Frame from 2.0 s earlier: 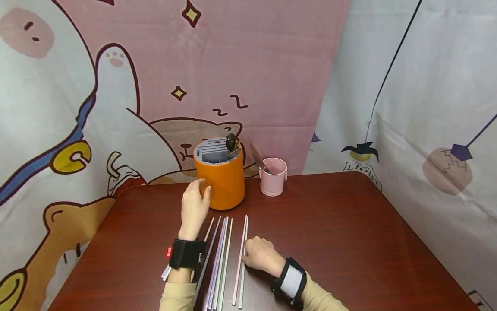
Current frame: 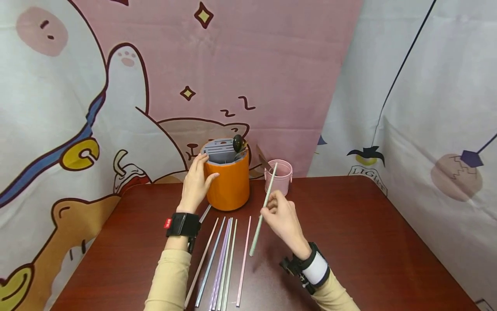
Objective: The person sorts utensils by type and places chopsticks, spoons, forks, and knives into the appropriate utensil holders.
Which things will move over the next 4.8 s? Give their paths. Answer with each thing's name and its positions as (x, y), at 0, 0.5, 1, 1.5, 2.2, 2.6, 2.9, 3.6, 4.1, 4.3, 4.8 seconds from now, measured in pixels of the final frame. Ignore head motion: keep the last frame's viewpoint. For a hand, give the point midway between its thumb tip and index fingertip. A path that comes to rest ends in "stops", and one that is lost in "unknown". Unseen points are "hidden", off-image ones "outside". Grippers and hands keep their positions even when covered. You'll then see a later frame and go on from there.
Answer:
pale green chopstick: (264, 208) (263, 145) (225, 147) (216, 154) stops
right hand: (264, 208) (255, 147) (220, 151) (214, 157) (215, 157) (214, 156) (214, 157) (215, 156) (240, 182) (248, 199) (247, 237)

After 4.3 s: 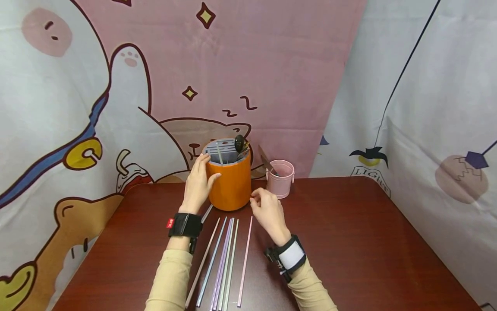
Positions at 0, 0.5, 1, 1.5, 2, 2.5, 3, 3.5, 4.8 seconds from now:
pink chopstick: (245, 261) (246, 260) (247, 260) (252, 253) (249, 245) (250, 231) (248, 219) (249, 207) (236, 156)
right hand: (250, 199) (248, 238) (247, 244) (247, 238) (250, 222) (246, 216) (246, 206) (248, 198) (233, 154)

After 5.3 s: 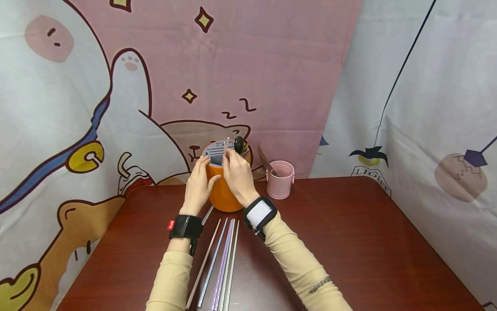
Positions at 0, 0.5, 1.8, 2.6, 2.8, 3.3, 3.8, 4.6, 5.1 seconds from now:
pale green chopstick: (233, 266) (233, 266) (233, 266) (233, 265) (233, 265) (239, 265) (246, 265) (248, 237) (246, 220)
right hand: (222, 154) (221, 158) (234, 205) (236, 246) (237, 246) (238, 246) (243, 246) (246, 222) (246, 210)

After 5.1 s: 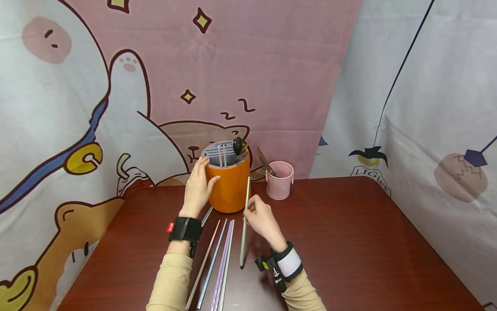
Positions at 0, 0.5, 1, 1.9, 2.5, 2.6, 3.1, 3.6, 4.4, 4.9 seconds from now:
pale green chopstick: (245, 221) (245, 210) (248, 197) (256, 179) (243, 169) (240, 165) (227, 153) (220, 157) (211, 156) (211, 156)
right hand: (245, 211) (245, 205) (248, 197) (256, 179) (239, 168) (236, 164) (223, 156) (220, 161) (227, 184) (234, 205)

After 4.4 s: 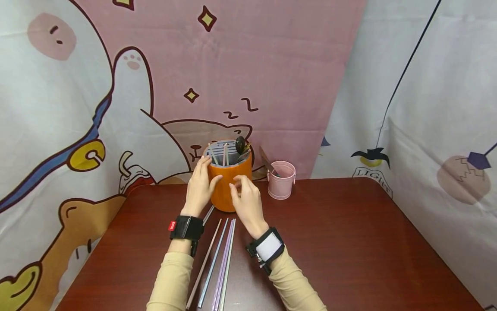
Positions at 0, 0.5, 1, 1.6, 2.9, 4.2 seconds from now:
pale green chopstick: (228, 265) (228, 265) (228, 265) (230, 264) (248, 246) (249, 199)
right hand: (230, 183) (236, 205) (234, 240) (231, 252) (243, 232) (246, 198)

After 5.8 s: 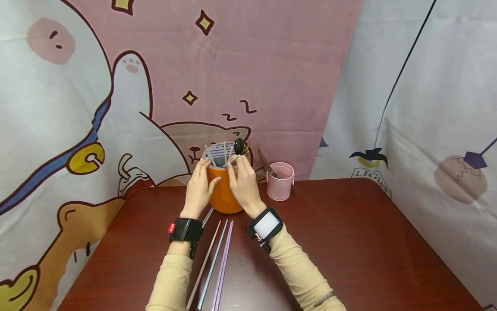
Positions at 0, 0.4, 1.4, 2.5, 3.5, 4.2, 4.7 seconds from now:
pale green chopstick: (231, 155) (227, 152) (207, 151) stops
right hand: (227, 162) (221, 158) (221, 167) (231, 205) (228, 254) (224, 255) (231, 251)

